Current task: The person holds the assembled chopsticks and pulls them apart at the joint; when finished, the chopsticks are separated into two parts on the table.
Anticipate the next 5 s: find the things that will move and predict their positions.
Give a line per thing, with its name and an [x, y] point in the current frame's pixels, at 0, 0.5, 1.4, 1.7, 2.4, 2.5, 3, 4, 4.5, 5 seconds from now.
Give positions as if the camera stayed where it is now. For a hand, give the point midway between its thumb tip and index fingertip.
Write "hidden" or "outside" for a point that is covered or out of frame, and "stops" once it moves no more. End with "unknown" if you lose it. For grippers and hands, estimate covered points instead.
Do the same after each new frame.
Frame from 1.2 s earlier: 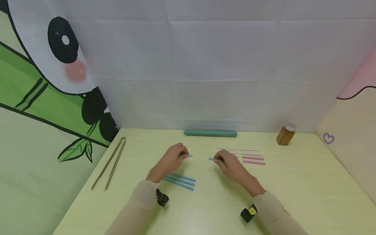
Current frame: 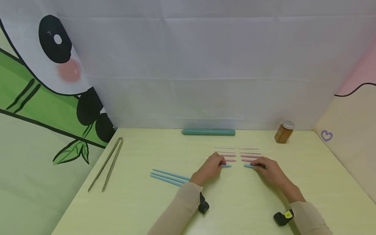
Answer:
blue chopstick tip half: [163, 172] [163, 172] [163, 172] [163, 172] [163, 172] [163, 172] [164, 172] [178, 166] [180, 164] [157, 158]
blue chopstick handle half: [182, 178] [182, 178] [182, 178] [182, 178] [182, 178] [182, 178] [184, 177] [199, 167] [201, 166] [227, 161]
left hand: [217, 164] [222, 164] [222, 163] [210, 154] [161, 163] [159, 166] [160, 171] [182, 166] [183, 164] [160, 158]
right hand: [246, 165] [246, 165] [244, 163] [235, 162] [197, 172] [193, 174] [187, 178] [189, 168] [191, 166] [215, 161]

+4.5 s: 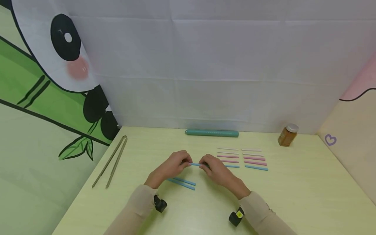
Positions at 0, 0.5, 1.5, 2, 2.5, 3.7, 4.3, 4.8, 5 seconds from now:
blue chopstick tip half: [184, 163] [161, 157] [213, 170] [227, 174] stops
blue chopstick handle half: [204, 166] [230, 161] [260, 174] [259, 177] stops
blue chopstick tip half: [165, 175] [165, 175] [165, 175] [165, 175] [165, 175] [165, 175] [166, 177] [166, 173] [172, 171]
blue chopstick handle half: [186, 181] [186, 181] [186, 181] [186, 181] [186, 181] [186, 181] [186, 183] [187, 180] [192, 177]
left hand: [186, 164] [163, 157] [210, 169] [224, 172] [225, 171] [170, 157] [164, 173] [165, 172] [167, 170]
right hand: [194, 166] [219, 161] [251, 173] [250, 174] [249, 175] [219, 171] [188, 181] [189, 181] [190, 176]

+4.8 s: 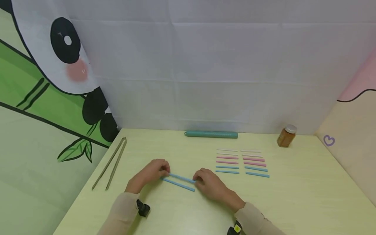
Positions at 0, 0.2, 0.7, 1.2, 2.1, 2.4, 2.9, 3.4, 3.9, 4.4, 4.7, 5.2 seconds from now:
blue chopstick tip half: [166, 173] [172, 171] [180, 168] [184, 168] [187, 167] [163, 155] [192, 165] [223, 182] [226, 182] [227, 181] [228, 178] [228, 178]
blue chopstick handle half: [187, 180] [192, 177] [201, 170] [204, 171] [209, 170] [236, 164] [257, 174] [260, 186] [259, 186] [260, 185] [260, 181] [260, 181]
left hand: [164, 173] [167, 171] [183, 169] [187, 169] [189, 167] [166, 155] [194, 165] [221, 179] [225, 180] [225, 177] [210, 168] [167, 167]
right hand: [189, 181] [190, 176] [189, 171] [193, 170] [198, 170] [223, 164] [246, 172] [251, 183] [251, 184] [250, 182] [241, 178] [206, 177]

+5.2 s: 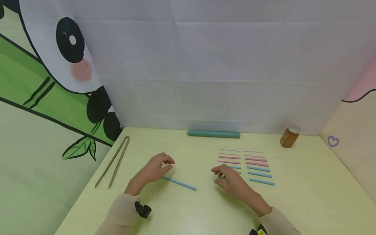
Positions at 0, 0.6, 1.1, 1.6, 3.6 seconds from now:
blue chopstick tip half: [167, 179] [169, 178] [184, 172] [198, 174] hidden
blue chopstick handle half: [187, 186] [190, 185] [205, 176] [220, 177] hidden
left hand: [169, 165] [167, 178] [181, 174] [199, 176] unknown
right hand: [208, 175] [189, 186] [196, 176] [208, 178] unknown

